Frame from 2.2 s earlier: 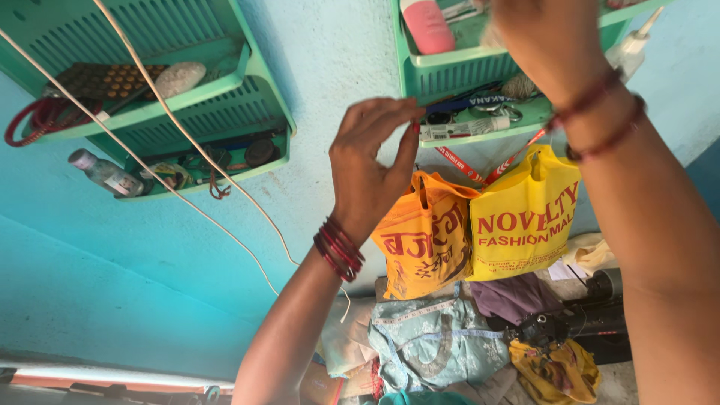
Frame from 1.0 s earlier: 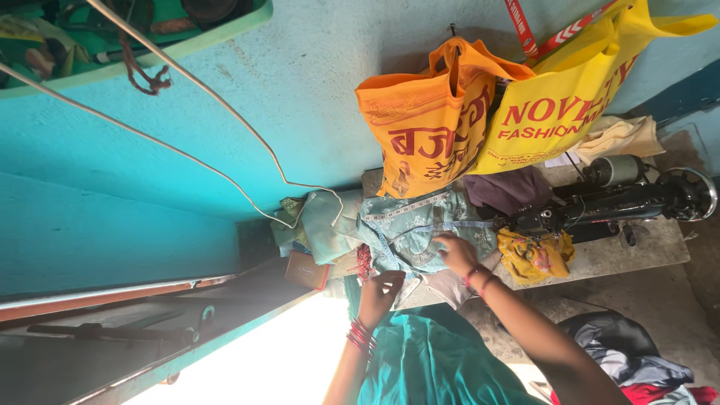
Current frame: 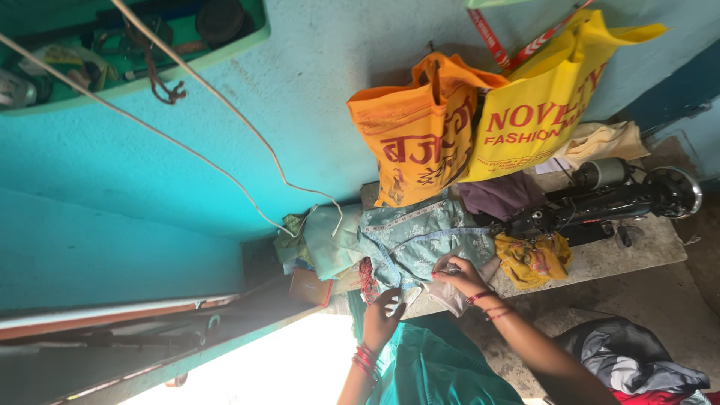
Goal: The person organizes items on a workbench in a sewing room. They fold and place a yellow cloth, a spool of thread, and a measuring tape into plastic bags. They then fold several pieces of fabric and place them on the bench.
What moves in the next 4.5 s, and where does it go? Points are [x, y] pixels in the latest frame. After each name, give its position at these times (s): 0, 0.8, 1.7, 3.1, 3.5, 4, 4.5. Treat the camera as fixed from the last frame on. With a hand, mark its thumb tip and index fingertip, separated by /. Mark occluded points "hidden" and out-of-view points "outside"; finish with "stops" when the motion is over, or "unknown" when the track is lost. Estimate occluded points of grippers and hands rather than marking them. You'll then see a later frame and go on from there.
curved grey-brown strip: [441, 261] [580, 163] outside outside stops
small white scrap: [450, 269] [604, 183] outside [543, 260] [556, 260] [524, 261] [522, 265]
left hand: [404, 305]/[399, 289] [458, 263]/[441, 241] [531, 267]/[518, 249] [430, 283]/[405, 274] [421, 266]/[413, 264] [402, 274]/[385, 267] [406, 284]/[396, 285]
right hand: [434, 276]/[436, 270] [605, 163]/[598, 164] outside [530, 273]/[518, 264] [541, 271]/[529, 262] [511, 271]/[501, 264] [509, 277]/[498, 270]

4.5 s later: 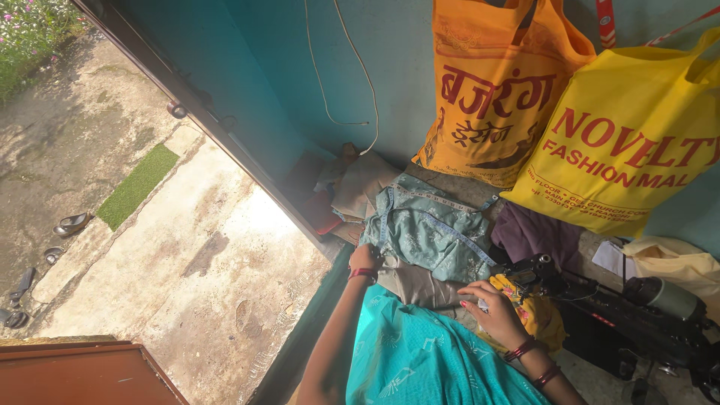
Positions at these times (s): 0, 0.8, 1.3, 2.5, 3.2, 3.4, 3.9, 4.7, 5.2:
measuring tape: [422, 211] [398, 173] [425, 125] [525, 201] [635, 172] [636, 159] [651, 133] [628, 164] [628, 164]
small white scrap: [483, 305] [499, 254] [449, 230] [590, 178] outside outside outside [711, 154] [561, 288]
left hand: [384, 255]/[377, 249] [396, 108]/[390, 70] [414, 23]/outside [543, 202]/[549, 155] [713, 112]/[719, 94] outside outside [610, 169]/[631, 129] [411, 279]/[403, 253]
right hand: [463, 306]/[459, 293] [474, 251]/[474, 233] [423, 237]/[431, 198] [552, 187]/[548, 166] outside outside outside [708, 125]/outside [547, 271]/[548, 259]

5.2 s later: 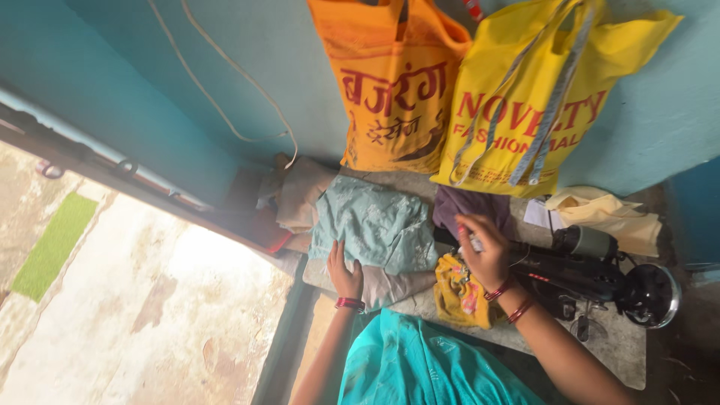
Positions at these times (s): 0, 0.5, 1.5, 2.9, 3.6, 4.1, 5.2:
light blue patterned fabric: [374, 227] [374, 227] [363, 223] [310, 200] [312, 241] [258, 216] [308, 243]
small white scrap: [476, 243] [450, 241] [415, 238] hidden hidden hidden hidden
left hand: [357, 263]/[343, 240] [360, 305]/[350, 292] [349, 243]/[343, 240] [312, 244]/[283, 240] [301, 245]/[296, 218] [250, 229]/[250, 218] [288, 274]/[308, 258]
right hand: [463, 229]/[461, 219] [403, 263]/[391, 249] [403, 248]/[403, 226] [324, 189]/[319, 176] [291, 212]/[271, 204] [290, 166]/[296, 121] [343, 239]/[322, 250]

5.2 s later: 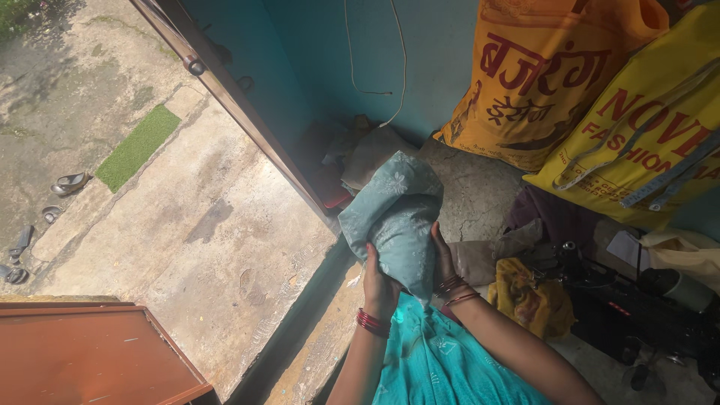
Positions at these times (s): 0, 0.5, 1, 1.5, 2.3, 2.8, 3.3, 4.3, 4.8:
light blue patterned fabric: [396, 223] [422, 237] [403, 272] [331, 311] [364, 281] [425, 241] [409, 221] [365, 222] [345, 222]
beige folded fabric: [475, 261] [475, 261] [475, 261] [445, 259] [445, 221] [484, 243] [447, 267] [373, 284] [372, 263]
purple fabric: [554, 216] [554, 216] [554, 216] [554, 216] [554, 216] [554, 216] [554, 216] [543, 212] [485, 200]
left hand: [370, 248]/[388, 237] [385, 266]/[358, 250] [397, 282]/[397, 272] [326, 314]/[325, 309] [360, 290]/[360, 279] [431, 253]/[429, 248] [432, 269]/[431, 260] [358, 293]/[356, 286] [362, 274]/[359, 267]
right hand: [431, 228]/[401, 232] [427, 254]/[424, 252] [419, 275]/[412, 266] [451, 269]/[442, 237] [450, 223]/[452, 216] [490, 239]/[490, 234] [433, 257]/[439, 249] [507, 202]/[530, 194] [464, 219]/[469, 203]

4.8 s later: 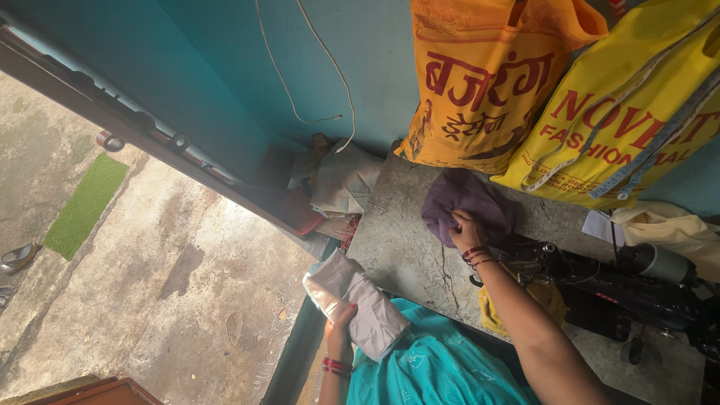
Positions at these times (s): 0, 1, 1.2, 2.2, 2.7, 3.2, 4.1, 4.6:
light blue patterned fabric: [326, 256] hidden hidden [340, 249] [357, 236] [354, 255] stops
beige folded fabric: [358, 304] [347, 297] [343, 306] [383, 268] [400, 259] [395, 275] stops
purple fabric: [466, 208] [414, 233] [415, 232] [455, 231] [501, 206] [491, 211] [486, 199] [497, 181]
left hand: [352, 308]/[349, 300] [346, 302]/[342, 295] [343, 310]/[339, 304] [383, 271]/[380, 262] [399, 260]/[376, 262] [384, 257]/[369, 252] outside [407, 262]/[345, 191]
right hand: [448, 229]/[450, 212] [455, 242]/[464, 224] [436, 235]/[448, 224] [500, 205]/[490, 184] [545, 169]/[580, 181] [529, 162]/[548, 169] [536, 129]/[556, 148] [548, 130]/[546, 119]

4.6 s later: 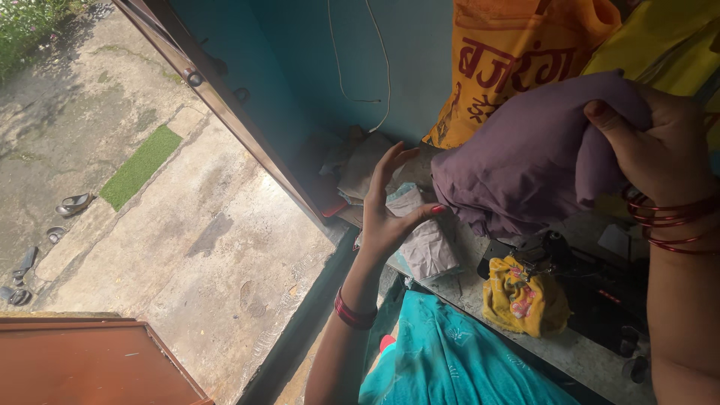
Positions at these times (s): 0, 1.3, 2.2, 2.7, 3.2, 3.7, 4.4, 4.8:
light blue patterned fabric: [399, 202] [399, 202] [399, 202] [399, 202] [399, 202] [407, 194] [413, 187] [433, 157]
beige folded fabric: [425, 242] [425, 242] [425, 242] [425, 242] [425, 242] [437, 239] [450, 235] hidden
purple fabric: [534, 152] [448, 196] [425, 207] [422, 263] [403, 300] [425, 237] [451, 208] [472, 163]
left hand: [443, 216]/[398, 149] [370, 206]/[366, 193] [432, 230]/[416, 199] [393, 237]/[408, 224] [376, 267]/[385, 265] [418, 246]/[403, 222] [443, 235]/[420, 222] [459, 187]/[441, 178]
right hand: [585, 111]/[585, 105] [518, 191]/[517, 170] [409, 253]/[400, 213] [404, 253]/[400, 215] [420, 301]/[419, 273] [447, 244]/[455, 219] [451, 240]/[439, 222] [469, 187]/[458, 174]

